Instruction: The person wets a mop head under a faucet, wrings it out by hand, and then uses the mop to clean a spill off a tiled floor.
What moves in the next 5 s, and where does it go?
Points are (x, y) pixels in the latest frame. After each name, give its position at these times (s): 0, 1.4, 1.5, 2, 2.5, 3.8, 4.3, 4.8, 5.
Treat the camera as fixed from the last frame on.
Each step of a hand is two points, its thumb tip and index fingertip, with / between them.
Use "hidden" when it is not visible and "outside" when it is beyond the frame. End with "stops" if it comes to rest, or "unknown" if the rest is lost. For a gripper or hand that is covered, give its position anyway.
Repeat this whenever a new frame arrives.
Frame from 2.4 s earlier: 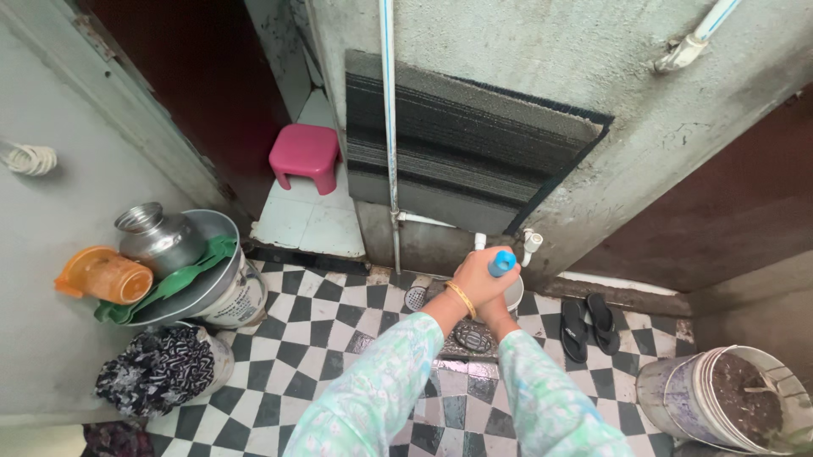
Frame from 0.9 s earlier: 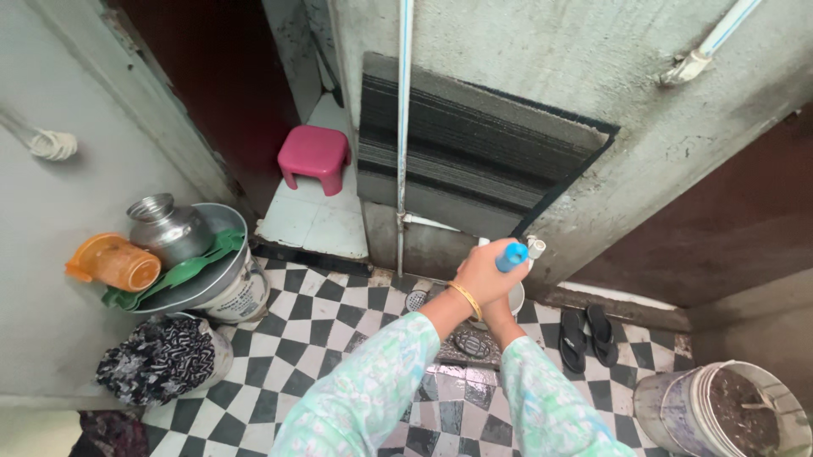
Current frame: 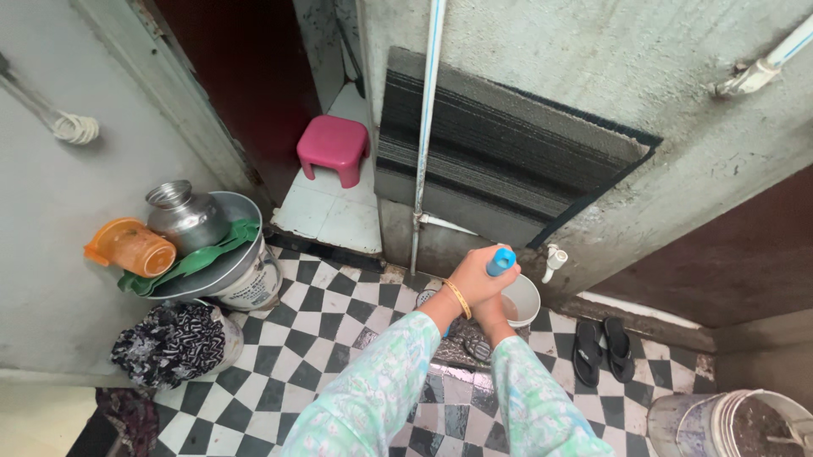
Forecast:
blue-handled string mop: (500, 263) (521, 305) (516, 302) (499, 284) (512, 294) (504, 298) (526, 293) (525, 305) (529, 287)
left hand: (518, 269)/(508, 267) (543, 322)/(541, 315) (538, 314)/(536, 307) (523, 296)/(517, 292) (532, 309)/(523, 302) (523, 312)/(515, 305) (547, 304)/(538, 296) (545, 325)/(537, 313) (551, 302)/(539, 282)
right hand: (459, 283)/(471, 265) (476, 312)/(490, 290) (480, 304)/(492, 287) (463, 289)/(473, 270) (470, 306)/(482, 283) (466, 309)/(472, 296) (470, 304)/(472, 292) (481, 311)/(488, 299) (486, 293)/(490, 281)

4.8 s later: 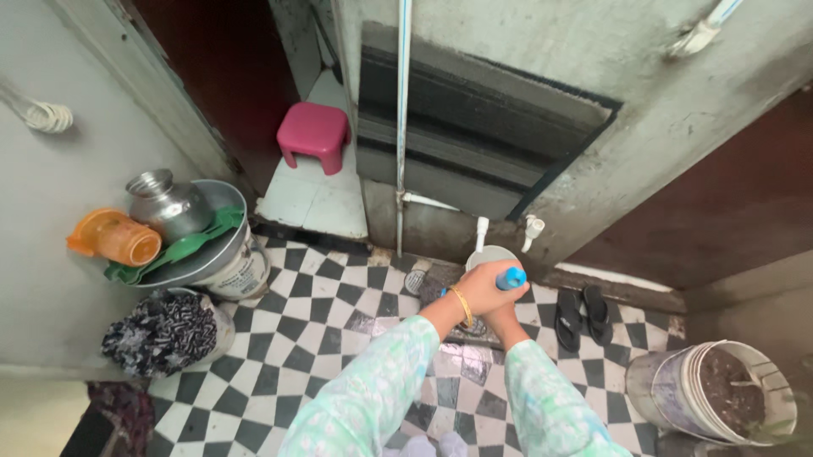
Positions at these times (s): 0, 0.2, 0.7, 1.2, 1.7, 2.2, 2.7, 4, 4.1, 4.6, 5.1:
blue-handled string mop: (509, 279) (512, 260) (481, 254) (497, 259) (495, 263) (509, 251) (496, 241) (536, 213) (550, 200) (507, 221) (488, 255)
left hand: (528, 294)/(520, 284) (532, 270)/(521, 253) (504, 260)/(488, 262) (518, 267)/(501, 269) (514, 277)/(500, 277) (531, 257)/(517, 253) (515, 251)/(512, 245) (550, 235)/(552, 212) (552, 228)/(556, 203) (518, 239)/(513, 233) (507, 271)/(500, 272)
right hand: (469, 290)/(474, 279) (472, 271)/(475, 259) (453, 278)/(464, 259) (453, 279)/(456, 265) (460, 275)/(467, 262) (467, 275)/(475, 255) (471, 276)/(475, 260) (499, 241)/(505, 231) (506, 233)/(511, 226) (475, 255)/(481, 246) (464, 282)/(478, 257)

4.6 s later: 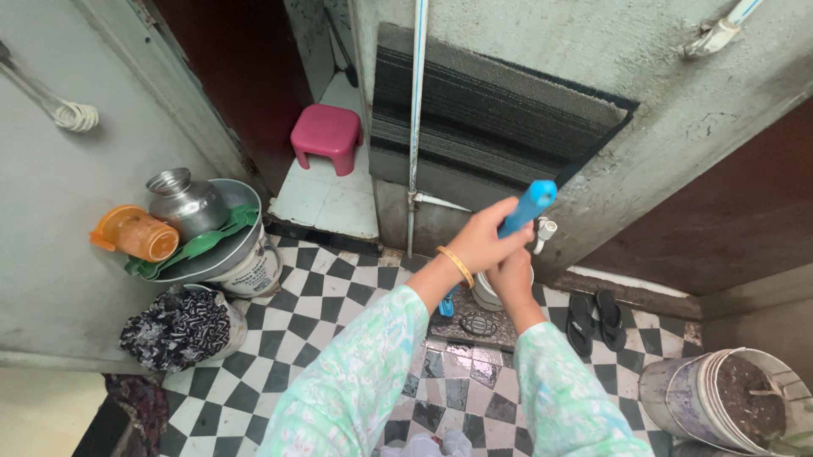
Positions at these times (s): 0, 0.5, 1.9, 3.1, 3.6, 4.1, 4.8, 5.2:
blue-handled string mop: (521, 216) (501, 249) (529, 210) (487, 219) (482, 245) (490, 237) (484, 220) (475, 222)
left hand: (532, 233)/(527, 227) (520, 265)/(512, 266) (551, 224)/(540, 220) (516, 220)/(504, 223) (511, 243)/(501, 248) (516, 236)/(505, 243) (512, 219)/(502, 224) (501, 218)/(490, 223)
right hand: (487, 249)/(493, 241) (475, 277)/(490, 252) (491, 254)/(498, 242) (470, 260)/(475, 254) (474, 269)/(479, 266) (470, 266)/(477, 263) (469, 261)/(471, 255) (464, 255)/(466, 253)

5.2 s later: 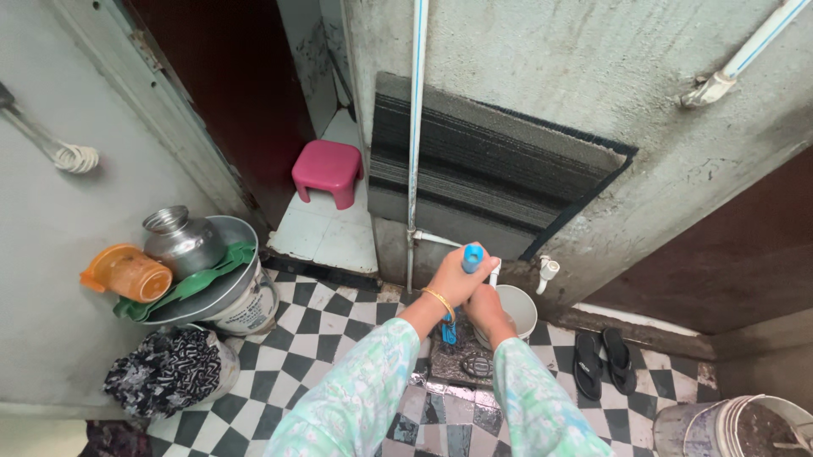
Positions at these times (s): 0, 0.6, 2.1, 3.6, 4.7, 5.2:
blue-handled string mop: (471, 261) (485, 258) (435, 187) (271, 244) (287, 289) (404, 368)
left hand: (496, 261)/(486, 265) (507, 257)/(496, 261) (465, 236)/(455, 237) (433, 254)/(419, 238) (436, 273)/(436, 290) (465, 311)/(469, 305)
right hand: (461, 294)/(464, 291) (463, 299)/(468, 292) (447, 291)/(451, 278) (486, 264)/(491, 247) (467, 262)/(458, 248) (462, 267)/(468, 247)

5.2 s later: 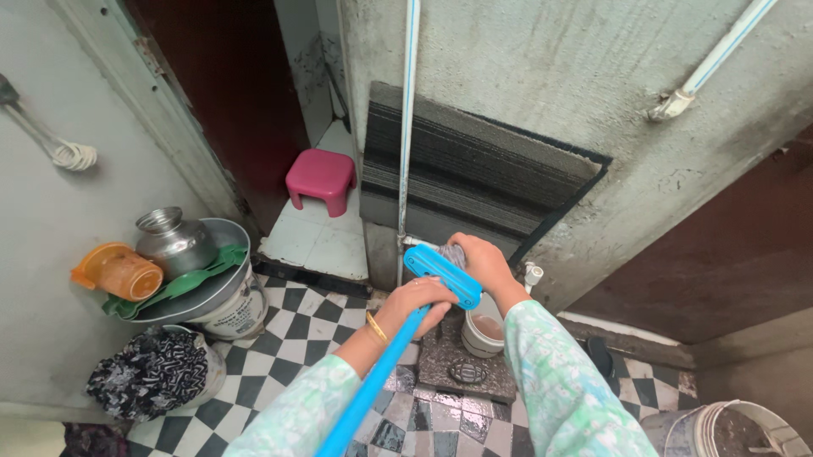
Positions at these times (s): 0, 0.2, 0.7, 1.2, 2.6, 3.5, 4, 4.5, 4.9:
blue-handled string mop: (387, 362) (409, 374) (409, 374) (413, 383) (409, 377) (394, 378) (386, 374) (393, 375) (406, 375)
left hand: (446, 305)/(450, 299) (455, 320)/(470, 302) (464, 263)/(436, 243) (450, 256)/(448, 239) (450, 286)/(443, 241) (450, 298)/(442, 274) (439, 274)/(429, 264) (438, 276)/(427, 254) (443, 266)/(430, 245)
right hand: (446, 266)/(451, 246) (451, 262)/(452, 243) (443, 259)/(442, 242) (458, 267)/(448, 235) (452, 241)/(442, 231) (429, 250)/(434, 239) (445, 226)/(443, 228) (442, 225)/(444, 212) (437, 294)/(411, 305)

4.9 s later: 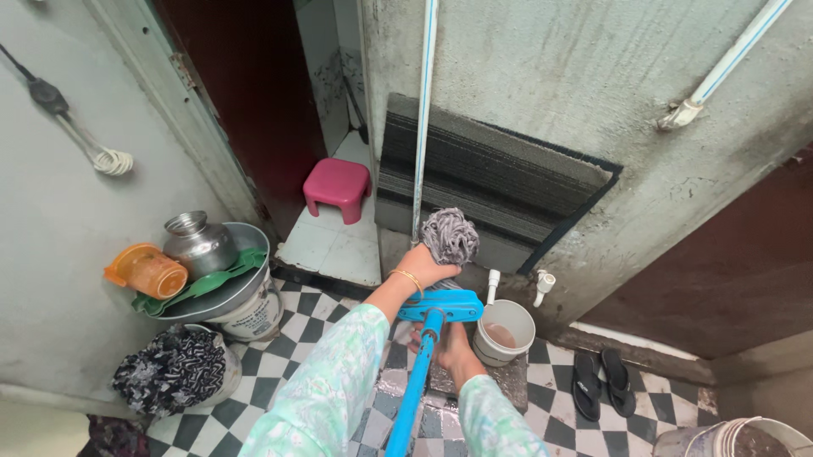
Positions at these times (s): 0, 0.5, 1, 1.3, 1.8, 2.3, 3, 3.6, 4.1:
blue-handled string mop: (418, 378) (414, 388) (402, 388) (400, 388) (421, 380) (363, 395) (219, 328) (216, 274) outside
left hand: (456, 272)/(443, 251) (453, 297)/(446, 279) (450, 296)/(442, 285) (447, 287)/(439, 276) (403, 362)/(417, 304) (391, 345)/(392, 337) (339, 353)/(334, 350) (291, 361)/(283, 336) outside
right hand: (450, 301)/(423, 311) (487, 275)/(444, 271) (443, 247)/(450, 248) (453, 236)/(454, 236) (439, 240)/(446, 234) (438, 270)/(432, 251) (296, 395)/(257, 346) (250, 344)/(249, 331) (169, 434)/(169, 424)

